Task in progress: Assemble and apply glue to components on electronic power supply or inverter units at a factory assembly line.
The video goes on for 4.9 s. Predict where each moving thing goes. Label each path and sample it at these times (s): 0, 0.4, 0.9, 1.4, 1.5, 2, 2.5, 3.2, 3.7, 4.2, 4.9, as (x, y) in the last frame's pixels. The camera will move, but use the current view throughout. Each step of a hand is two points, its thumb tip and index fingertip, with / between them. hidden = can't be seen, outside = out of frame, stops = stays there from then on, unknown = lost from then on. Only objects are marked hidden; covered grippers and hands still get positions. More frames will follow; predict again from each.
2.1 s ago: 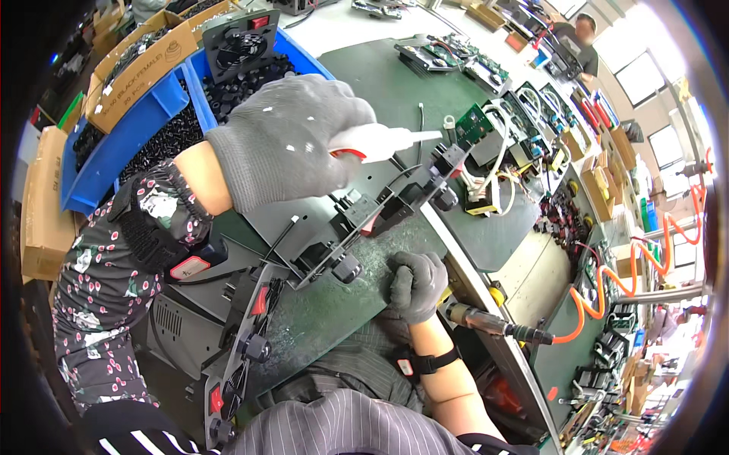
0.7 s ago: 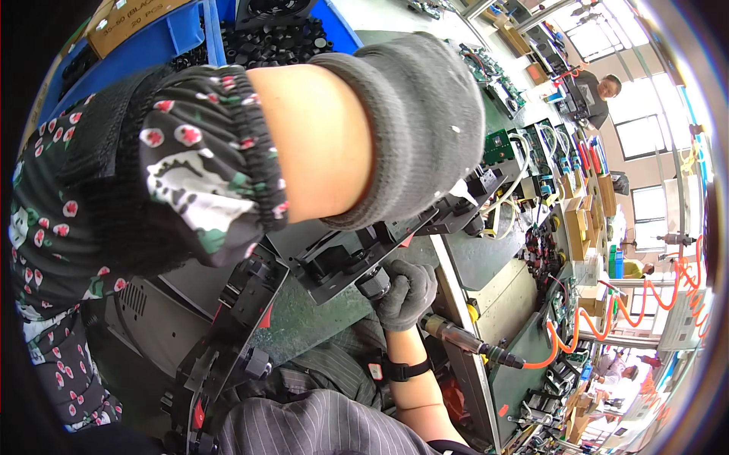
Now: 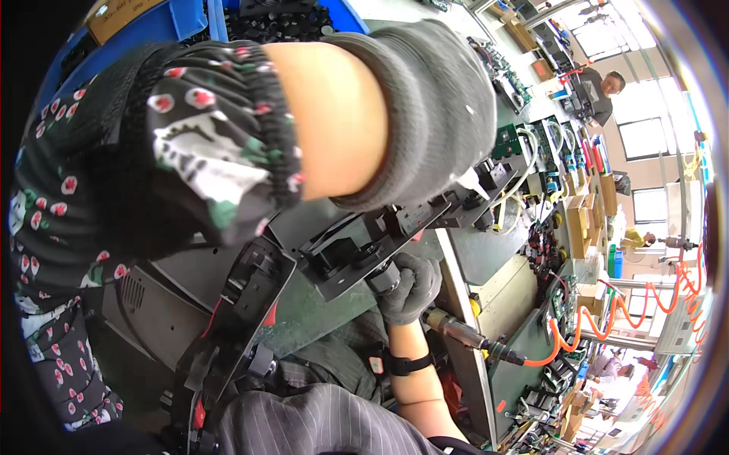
white glue bottle with red label: (469, 180) (193, 86) (67, 235) (72, 212) (74, 209) hidden hidden hidden hidden hidden hidden
left hand: (422, 138)/(415, 99) (203, 117)/(212, 92) (76, 237)/(72, 223) (80, 208)/(71, 207) (80, 207)/(73, 207) (66, 201)/(63, 191) (45, 266)/(52, 229) (284, 194)/(264, 129) (226, 182)/(289, 142) (223, 201)/(310, 170) (248, 193)/(271, 131)
right hand: (400, 266)/(401, 260) (403, 260)/(403, 256) (416, 257)/(412, 249) (400, 255)/(401, 248) (400, 255)/(402, 248) (392, 262)/(396, 250) (388, 266)/(397, 259) (321, 368)/(338, 360) (273, 405)/(295, 378) (253, 407)/(264, 376) (282, 359)/(296, 353)

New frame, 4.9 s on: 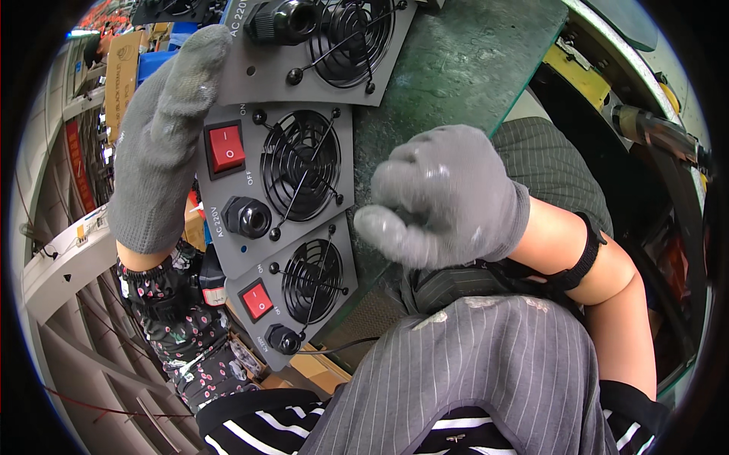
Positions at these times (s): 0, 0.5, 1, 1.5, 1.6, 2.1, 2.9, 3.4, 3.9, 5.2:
gray L-shaped chassis with fan: (319, 43) (328, 42) (325, 34) outside outside outside outside outside hidden (349, 24)
left hand: (201, 90)/(212, 48) (218, 108)/(231, 42) (229, 82)/(253, 32) (168, 25)/(197, 3) (134, 52)/(146, 24) unknown
right hand: (372, 216)/(410, 207) (356, 143)/(378, 137) (369, 124)/(385, 118) (465, 113)/(493, 118) (461, 120)/(490, 123) (463, 114)/(496, 116) (464, 110)/(496, 117) (468, 127)/(463, 90) (479, 86)/(468, 46) (468, 118)/(489, 120)

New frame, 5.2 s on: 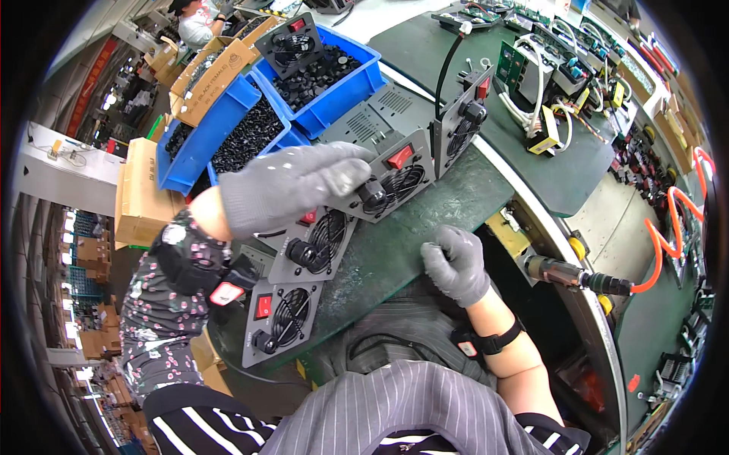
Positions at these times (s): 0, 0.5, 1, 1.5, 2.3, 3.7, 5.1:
gray L-shaped chassis with fan: (280, 316) (280, 316) (280, 316) (280, 316) (275, 312) (271, 301) (287, 274)
gray L-shaped chassis with fan: (310, 241) (310, 241) (310, 241) (310, 241) (310, 241) (275, 285) (295, 326)
gray L-shaped chassis with fan: (447, 123) (446, 122) (468, 135) (475, 131) (443, 122) stops
left hand: (360, 174)/(360, 156) (266, 229)/(277, 215) (287, 272)/(290, 255) (289, 267)/(292, 253) (259, 340)/(254, 311) (283, 348)/(271, 316) (273, 313)/(293, 265)
right hand: (422, 249)/(434, 253) (523, 84)/(494, 83) (526, 85)/(496, 106) (523, 89)/(505, 92) (498, 153)/(483, 146) (319, 306)/(301, 289) (357, 326)/(352, 297)

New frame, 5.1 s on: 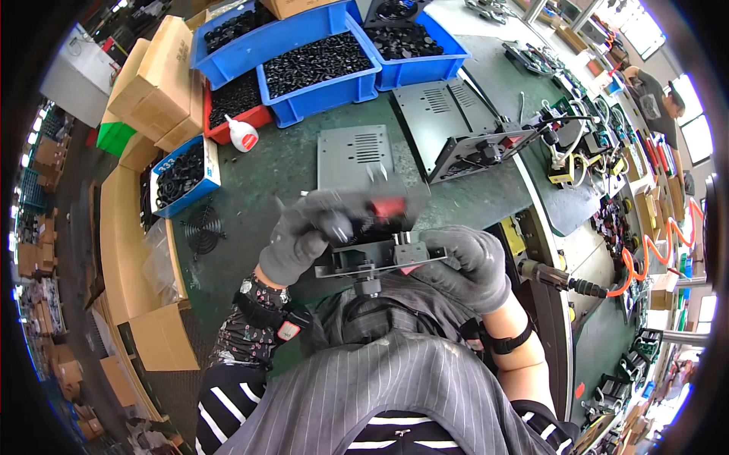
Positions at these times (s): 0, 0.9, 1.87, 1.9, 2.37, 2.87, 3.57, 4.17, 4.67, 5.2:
gray L-shaped chassis with fan: (353, 202) (356, 202) (348, 244) stops
gray L-shaped chassis with fan: (376, 256) (362, 271) (344, 289) stops
gray L-shaped chassis with fan: (456, 136) (456, 136) (456, 136) (456, 136) (366, 162) (426, 113) (417, 119) (399, 117) (411, 110) (382, 132)
left hand: (323, 242)/(343, 198) (307, 209)/(344, 214) (271, 207)/(280, 186) (274, 206)/(283, 184) (321, 176)/(337, 158) (405, 163)/(399, 87) (391, 167)/(384, 93) (357, 178)/(359, 99) (360, 179)/(357, 92) (270, 162)/(334, 111)
right hand: (420, 272)/(425, 241) (522, 149)/(530, 89) (465, 158)/(416, 150) (470, 148)/(424, 146) (421, 166)/(407, 161) (456, 149)/(455, 160) (444, 156)/(425, 159) (442, 159)/(425, 157) (446, 158)/(436, 164) (421, 166)/(399, 163)

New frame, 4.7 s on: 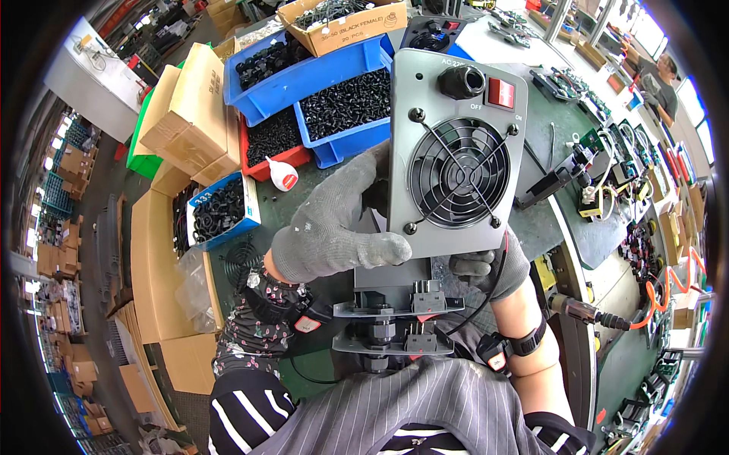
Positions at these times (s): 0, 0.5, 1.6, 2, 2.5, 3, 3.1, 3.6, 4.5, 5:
gray L-shaped chassis with fan: (396, 291) (396, 291) (371, 338) (476, 215) (564, 67) (556, 116) stops
gray L-shaped chassis with fan: (393, 341) (393, 341) (366, 370) (464, 262) (567, 81) (557, 127) (557, 129) stops
gray L-shaped chassis with fan: (453, 162) (426, 187) (393, 241) (396, 213) (611, 42) (578, 70) (580, 73) (589, 69) stops
gray L-shaped chassis with fan: (544, 182) (544, 182) (544, 182) (544, 182) (544, 182) (544, 182) (544, 182) (527, 166) (400, 254) (413, 241)
gray L-shaped chassis with fan: (433, 34) (433, 34) (433, 34) (433, 34) (433, 34) (433, 34) (433, 34) (433, 34) (424, 38) (499, 69)
left hand: (412, 249)/(401, 145) (326, 234)/(380, 166) (378, 234)/(384, 233) (399, 161)/(404, 142) (382, 244)/(389, 226) (383, 254)/(393, 231) (409, 246)/(419, 215) (534, 217)/(530, 191) (390, 298)/(404, 285) (396, 293)/(418, 273)
right hand: (485, 206)/(476, 214) (461, 215)/(440, 212) (427, 243)/(460, 196) (457, 179)/(452, 163) (616, 42)/(615, 41) (591, 77)/(593, 76) (593, 84)/(592, 84) (626, 85)/(643, 97) (447, 44)/(449, 36) (550, 103)/(553, 90)

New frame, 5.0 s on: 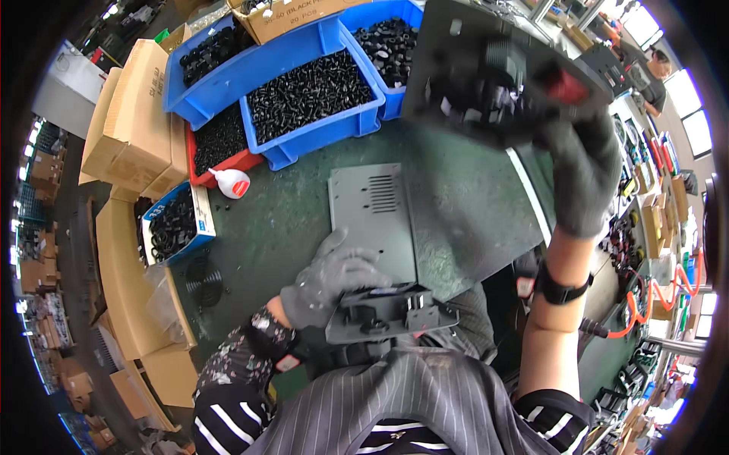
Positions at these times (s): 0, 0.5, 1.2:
gray L-shaped chassis with fan: (378, 256) (369, 302) (353, 293)
gray L-shaped chassis with fan: (496, 80) (401, 231) (360, 229)
left hand: (363, 304)/(385, 284) (325, 226)/(373, 230) (355, 294)/(359, 264)
right hand: (549, 116)/(554, 99) (446, 286)/(449, 272) (563, 241)/(570, 252)

